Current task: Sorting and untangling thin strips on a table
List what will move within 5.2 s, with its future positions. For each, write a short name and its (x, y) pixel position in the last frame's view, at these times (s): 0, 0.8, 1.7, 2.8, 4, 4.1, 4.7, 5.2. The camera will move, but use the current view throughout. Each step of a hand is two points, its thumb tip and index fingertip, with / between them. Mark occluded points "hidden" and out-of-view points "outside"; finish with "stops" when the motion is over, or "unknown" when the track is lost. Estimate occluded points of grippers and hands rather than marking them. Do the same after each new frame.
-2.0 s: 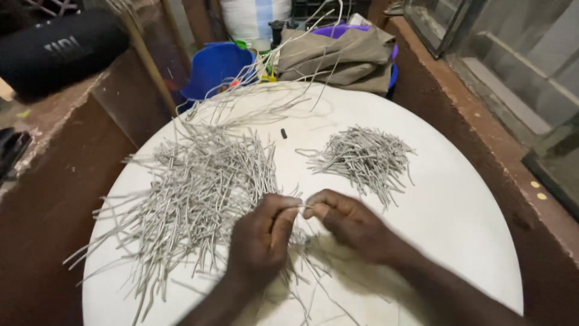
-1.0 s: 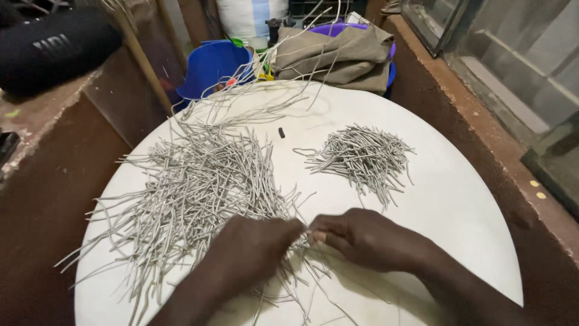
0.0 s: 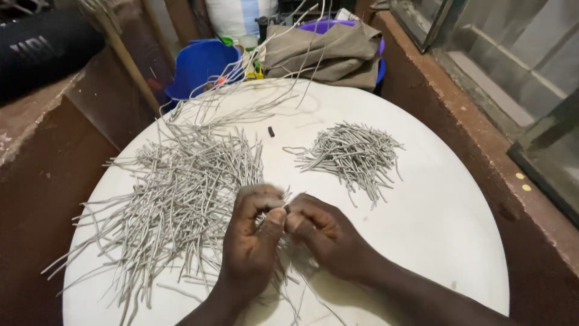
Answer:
short grey wire strip: hidden hidden hidden (325, 215) (281, 214) (280, 208) (289, 214) (278, 215)
left hand: (278, 213)/(284, 210) (221, 183)/(231, 167) (266, 208)/(276, 197) (305, 239)/(308, 216) (270, 212)/(273, 204) (271, 206)/(279, 204) (280, 218)/(285, 206) (270, 220)/(275, 207)
right hand: (290, 219)/(300, 236) (377, 173)/(388, 177) (309, 243)/(313, 249) (346, 216)/(326, 215) (289, 223)/(284, 232) (288, 219)/(281, 218) (303, 226)/(293, 216) (289, 234)/(276, 215)

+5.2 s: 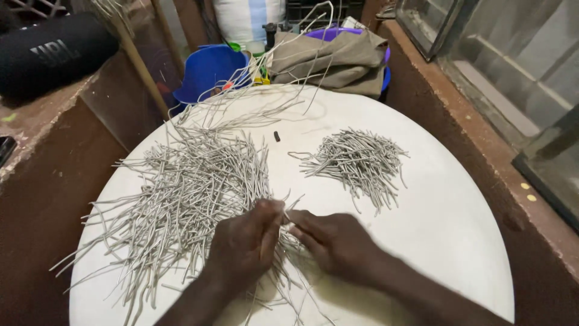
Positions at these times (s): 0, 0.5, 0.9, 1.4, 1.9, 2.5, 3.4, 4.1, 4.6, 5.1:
short grey wire strip: (285, 216) (285, 214) (294, 236) (288, 218) (286, 221) (286, 219) (288, 234) (366, 209) hidden hidden
short grey wire strip: hidden hidden hidden hidden hidden hidden hidden hidden (318, 245) (324, 208)
left hand: (276, 220)/(282, 208) (277, 214)/(282, 208) (285, 244)/(280, 239) (280, 218)/(282, 208) (277, 216)/(280, 207) (277, 208)/(284, 205) (299, 238)/(303, 197) (290, 223)/(296, 207) (287, 221)/(293, 211) (276, 234)/(276, 235)
right hand: (295, 235)/(283, 216) (290, 230)/(284, 216) (307, 251)/(289, 237) (289, 237)/(285, 224) (287, 232)/(281, 223) (287, 233)/(276, 217) (291, 251)/(293, 233) (364, 198)/(367, 204) (343, 252)/(348, 255) (351, 209)/(354, 219)

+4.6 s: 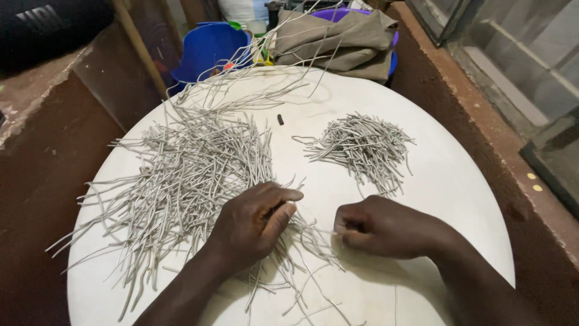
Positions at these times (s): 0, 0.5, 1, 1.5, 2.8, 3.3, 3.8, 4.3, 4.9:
short grey wire strip: (323, 232) (329, 195) (314, 214) (313, 211) (303, 202) (303, 215) (293, 208) (295, 200) (291, 198)
left hand: (293, 207)/(299, 197) (280, 221)/(280, 222) (306, 225)/(302, 224) (302, 214)/(296, 218) (292, 198)/(295, 197) (287, 226)/(285, 218) (278, 219)/(276, 210) (288, 197)/(289, 194) (287, 198)/(286, 197)
right hand: (348, 239)/(353, 242) (358, 196)/(360, 206) (325, 216)/(319, 214) (330, 208)/(314, 205) (306, 209)/(292, 214) (319, 225)/(307, 215) (310, 234)/(303, 224) (301, 210)/(286, 207) (297, 211)/(287, 209)

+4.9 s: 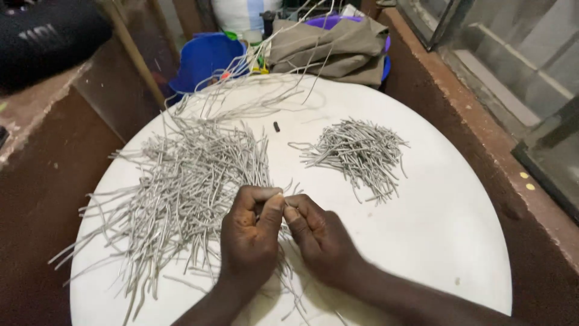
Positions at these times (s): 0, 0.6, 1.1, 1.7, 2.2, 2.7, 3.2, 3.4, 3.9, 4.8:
short grey wire strip: (284, 202) (292, 201) (299, 201) hidden hidden hidden hidden hidden hidden hidden
bent grey wire strip: hidden hidden hidden hidden hidden hidden hidden hidden (318, 244) (317, 217)
left hand: (280, 202)/(279, 201) (283, 201)/(287, 201) (294, 208)/(311, 204) (313, 231)/(326, 211) (246, 184)/(257, 165) (248, 188)/(262, 171) (262, 194)/(272, 181) (266, 196)/(280, 185) (269, 198)/(281, 188) (259, 193)/(273, 183)
right hand: (291, 214)/(281, 213) (298, 213)/(290, 220) (293, 220)/(284, 204) (387, 165)/(388, 174) (330, 212)/(335, 212) (320, 245)/(325, 241) (325, 238)/(333, 239) (322, 255)/(331, 255) (331, 250)/(326, 246) (329, 209)/(331, 207)

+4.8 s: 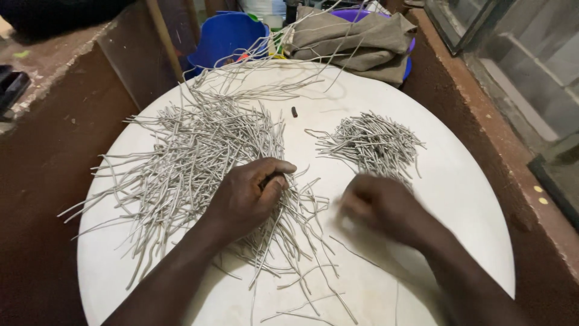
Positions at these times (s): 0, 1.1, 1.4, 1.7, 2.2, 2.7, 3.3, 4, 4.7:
bent grey wire strip: (331, 208) (330, 214) (328, 208) (323, 196) (326, 190) (320, 194) (327, 186) (328, 188) (322, 189)
left hand: (279, 178)/(293, 169) (316, 227)/(314, 232) (312, 220)/(320, 214) (308, 199)/(314, 197) (306, 201)/(310, 200) (292, 214)/(301, 209) (322, 204)/(322, 193) (318, 205)/(319, 194) (310, 208)/(317, 183)
right hand: (344, 201)/(345, 201) (344, 207)/(330, 204) (341, 198)/(341, 209) (334, 201)/(328, 203) (336, 192)/(337, 193) (329, 195)/(334, 198) (339, 187)/(338, 183) (347, 192)/(333, 184) (335, 195)/(325, 197)

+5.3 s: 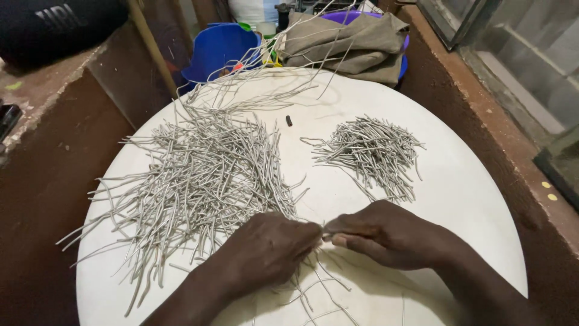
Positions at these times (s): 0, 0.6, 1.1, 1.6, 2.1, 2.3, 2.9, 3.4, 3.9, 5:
bent grey wire strip: (324, 235) (322, 206) (317, 208) (317, 210) (311, 205) (310, 206) (315, 201) (291, 227) (309, 200) (324, 199)
left hand: (299, 245)/(296, 251) (309, 214)/(309, 194) (302, 211)/(296, 217) (303, 213)/(297, 219) (295, 200)/(298, 200) (293, 194)/(303, 194) (272, 181)/(299, 189) (265, 190)/(300, 229) (296, 190)/(305, 199) (306, 212)/(314, 224)
right hand: (338, 241)/(317, 234) (341, 209)/(354, 223) (333, 211)/(342, 223) (333, 210)/(327, 231) (319, 218)/(323, 245) (308, 222)/(308, 248) (329, 208)/(348, 238) (308, 232)/(327, 259) (314, 213)/(323, 243) (337, 192)/(348, 223)

